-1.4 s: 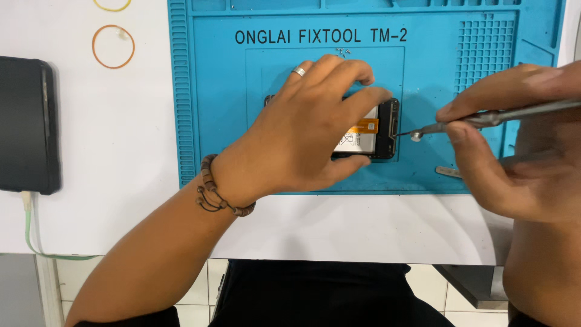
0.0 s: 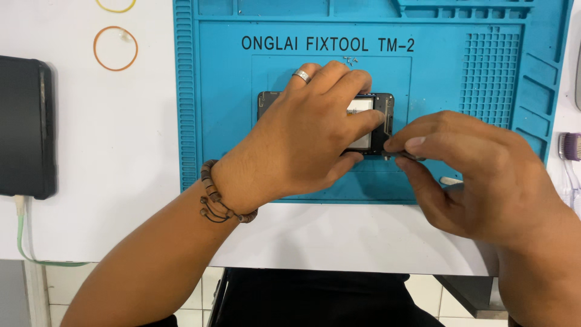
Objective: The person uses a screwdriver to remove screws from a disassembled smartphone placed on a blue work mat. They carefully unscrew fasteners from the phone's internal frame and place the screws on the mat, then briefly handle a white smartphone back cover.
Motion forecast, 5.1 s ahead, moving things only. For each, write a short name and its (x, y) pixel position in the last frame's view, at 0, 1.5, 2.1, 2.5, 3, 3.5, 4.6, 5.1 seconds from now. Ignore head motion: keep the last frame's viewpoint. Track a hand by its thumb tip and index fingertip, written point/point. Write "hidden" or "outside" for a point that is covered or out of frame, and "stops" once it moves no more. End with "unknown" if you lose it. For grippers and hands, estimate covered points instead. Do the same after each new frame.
silver precision screwdriver: (409, 154) (407, 156) (409, 152) (403, 154) outside outside (513, 108) (505, 112)
left hand: (356, 158)/(363, 125) (363, 154)/(361, 129) (361, 158)/(372, 123) (359, 158)/(367, 125) (367, 154)/(389, 116) (355, 157)/(369, 120) (337, 68)/(341, 59) (341, 69)/(333, 80)
right hand: (404, 154)/(411, 144) (370, 164)/(435, 157) (402, 160)/(426, 147) (373, 164)/(422, 146) (406, 152)/(400, 141) (401, 159)/(391, 149) (467, 97)/(539, 83) (468, 98)/(544, 83)

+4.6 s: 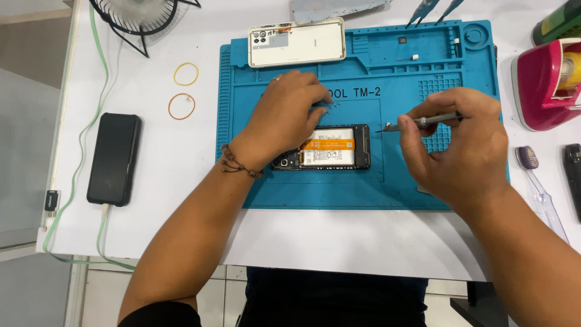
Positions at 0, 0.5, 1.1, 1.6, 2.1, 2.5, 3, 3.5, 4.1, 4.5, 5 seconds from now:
silver precision screwdriver: (430, 120) (424, 123) (435, 110) (426, 108) (421, 111) (411, 125) (422, 109) (399, 115) (393, 131) stops
tiny screw: hidden hidden (353, 129) (350, 130) (347, 128) (345, 124) (366, 125) (359, 131) hidden hidden hidden
left hand: (325, 110)/(327, 104) (329, 111)/(324, 119) (347, 131)/(339, 110) (344, 130)/(335, 108) (343, 127)/(334, 110) (339, 123)/(326, 106) (349, 142)/(345, 118) (347, 167)/(352, 140) stops
right hand: (404, 118)/(435, 102) (403, 117)/(435, 101) (414, 110)/(463, 90) (411, 111)/(454, 91) (405, 117)/(450, 94) (393, 132)/(446, 126) (407, 110)/(439, 80) (390, 120)/(407, 91) (370, 137)/(389, 122) (367, 138)/(408, 113) (359, 144)/(406, 122)

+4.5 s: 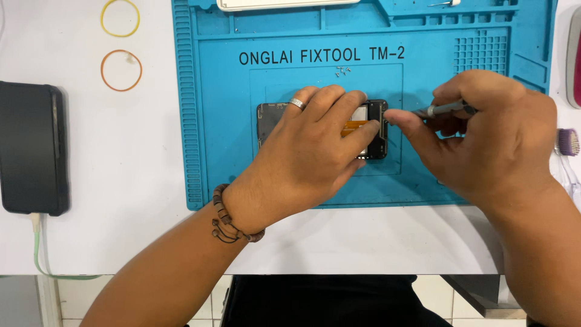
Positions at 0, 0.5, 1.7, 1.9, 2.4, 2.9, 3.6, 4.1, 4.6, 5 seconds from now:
silver precision screwdriver: (434, 111) (428, 113) (428, 111) (424, 113) (424, 110) (422, 113) (409, 110) (454, 110) (553, 102) (539, 107)
left hand: (358, 159)/(371, 122) (356, 159)/(372, 122) (357, 159)/(374, 123) (357, 161)/(371, 124) (357, 160)/(370, 125) (367, 163)/(377, 125) (336, 78)/(341, 71) (334, 65)/(341, 72) (386, 124)/(375, 98) (385, 131)/(378, 96)
right hand: (389, 121)/(453, 91) (376, 128)/(444, 102) (394, 113)/(430, 121) (380, 125)/(434, 116) (391, 120)/(419, 106) (387, 128)/(427, 95) (398, 123)/(410, 95) (420, 117)/(466, 83) (496, 101)/outside (490, 105)/outside

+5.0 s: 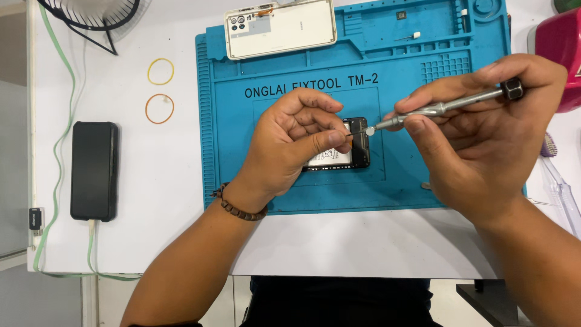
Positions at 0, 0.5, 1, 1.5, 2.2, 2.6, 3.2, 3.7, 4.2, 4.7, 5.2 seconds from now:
silver precision screwdriver: (439, 108) (429, 119) (402, 127) (397, 132) (388, 137) (387, 136) (390, 140) (391, 139) (389, 140) (390, 139) (383, 135)
tiny screw: (348, 135) (352, 138) (358, 146) hidden hidden hidden hidden hidden hidden hidden hidden
left hand: (341, 137)/(336, 111) (346, 137)/(340, 118) (349, 166)/(345, 126) (346, 170)/(345, 140) (345, 168)/(349, 139) (344, 167)/(349, 139) (347, 167)/(350, 140) (346, 168)/(349, 141) (345, 168)/(349, 141) (322, 122)/(315, 83) (320, 103)/(322, 98)
right hand: (411, 110)/(479, 89) (391, 127)/(462, 102) (381, 132)/(400, 115) (377, 141)/(395, 129) (382, 145)/(392, 127) (373, 140)/(390, 122) (373, 145)/(393, 142) (374, 146)/(389, 144) (373, 147)/(386, 144) (374, 145)/(384, 145) (369, 146)/(383, 127)

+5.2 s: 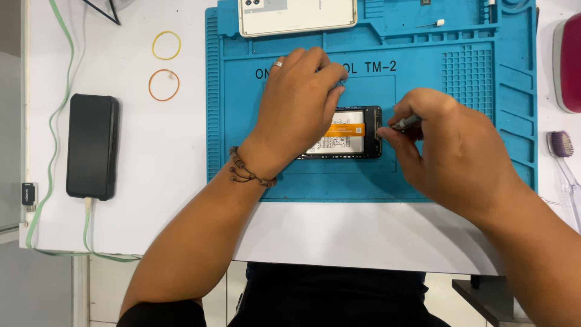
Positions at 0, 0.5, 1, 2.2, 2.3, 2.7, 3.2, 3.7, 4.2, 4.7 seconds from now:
silver precision screwdriver: (404, 124) (438, 106) (439, 104) (461, 98) (463, 103) (452, 112) (429, 118) (405, 120) (401, 130) (400, 127)
tiny screw: hidden hidden hidden (364, 115) (364, 114) (361, 113) (365, 128) hidden hidden hidden
left hand: (338, 87)/(340, 82) (321, 89)/(337, 87) (337, 76)/(334, 82) (357, 115)/(351, 96) (357, 115)/(349, 97) (354, 112)/(346, 97) (356, 128)/(355, 87) (345, 161)/(350, 119) (348, 161)/(352, 131) (347, 160)/(353, 132)
right hand: (387, 134)/(406, 114) (405, 114)/(450, 83) (407, 109)/(449, 81) (427, 104)/(511, 78) (425, 109)/(514, 86) (417, 117)/(504, 106) (400, 123)/(446, 100) (387, 122)/(417, 100) (367, 139)/(402, 124) (378, 134)/(397, 122)

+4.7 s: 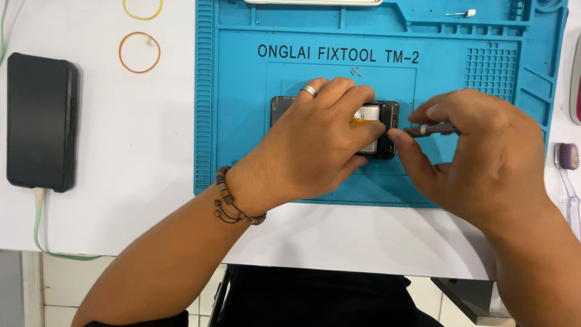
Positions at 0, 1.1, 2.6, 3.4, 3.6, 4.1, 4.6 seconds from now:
silver precision screwdriver: (425, 130) (423, 133) (422, 128) (404, 135) (474, 126) outside (505, 80)
left hand: (360, 161)/(373, 131) (361, 161)/(375, 130) (367, 159)/(377, 129) (364, 162)/(389, 109) (365, 166)/(397, 104) (386, 154)/(394, 127) (376, 140)/(388, 125)
right hand: (397, 134)/(422, 123) (394, 135)/(432, 141) (388, 147)/(422, 124) (392, 139)/(412, 132) (432, 125)/(462, 115) (570, 82)/outside (491, 80)/(518, 81)

